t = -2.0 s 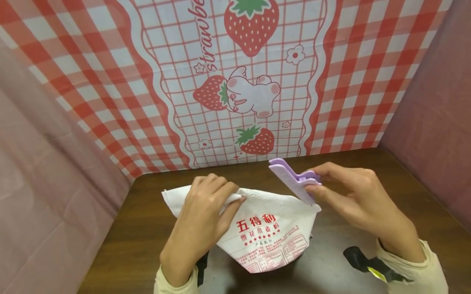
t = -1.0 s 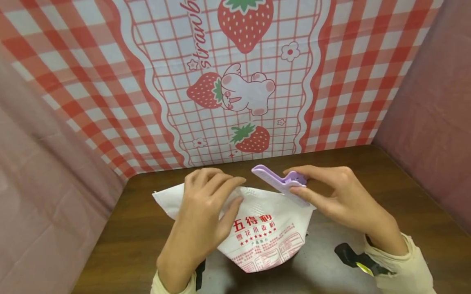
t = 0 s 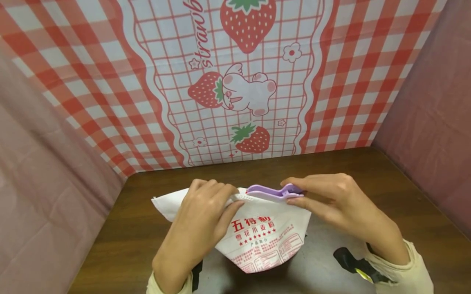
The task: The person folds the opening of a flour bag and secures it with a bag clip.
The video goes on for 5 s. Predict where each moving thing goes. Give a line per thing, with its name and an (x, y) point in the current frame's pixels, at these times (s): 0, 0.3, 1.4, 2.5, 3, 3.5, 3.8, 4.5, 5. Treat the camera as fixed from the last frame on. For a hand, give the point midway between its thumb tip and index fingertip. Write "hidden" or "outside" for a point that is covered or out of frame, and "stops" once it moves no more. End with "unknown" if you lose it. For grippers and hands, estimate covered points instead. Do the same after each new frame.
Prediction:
purple bag clip: (276, 194) (275, 195) (274, 205) (270, 199) stops
right hand: (292, 195) (288, 197) (289, 208) (282, 201) (284, 193) (284, 201) (282, 199) (287, 201) (285, 196)

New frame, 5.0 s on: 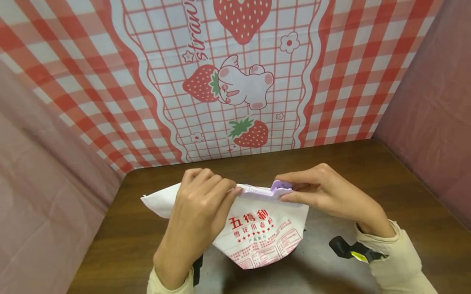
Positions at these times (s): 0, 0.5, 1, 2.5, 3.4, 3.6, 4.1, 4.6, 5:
left hand: (244, 189) (242, 189) (242, 188) (247, 245) (239, 248) (245, 247) (249, 249) (248, 248) (248, 239)
right hand: (282, 192) (284, 192) (281, 194) (305, 186) (294, 229) (291, 230) (288, 231) (288, 230) (287, 222)

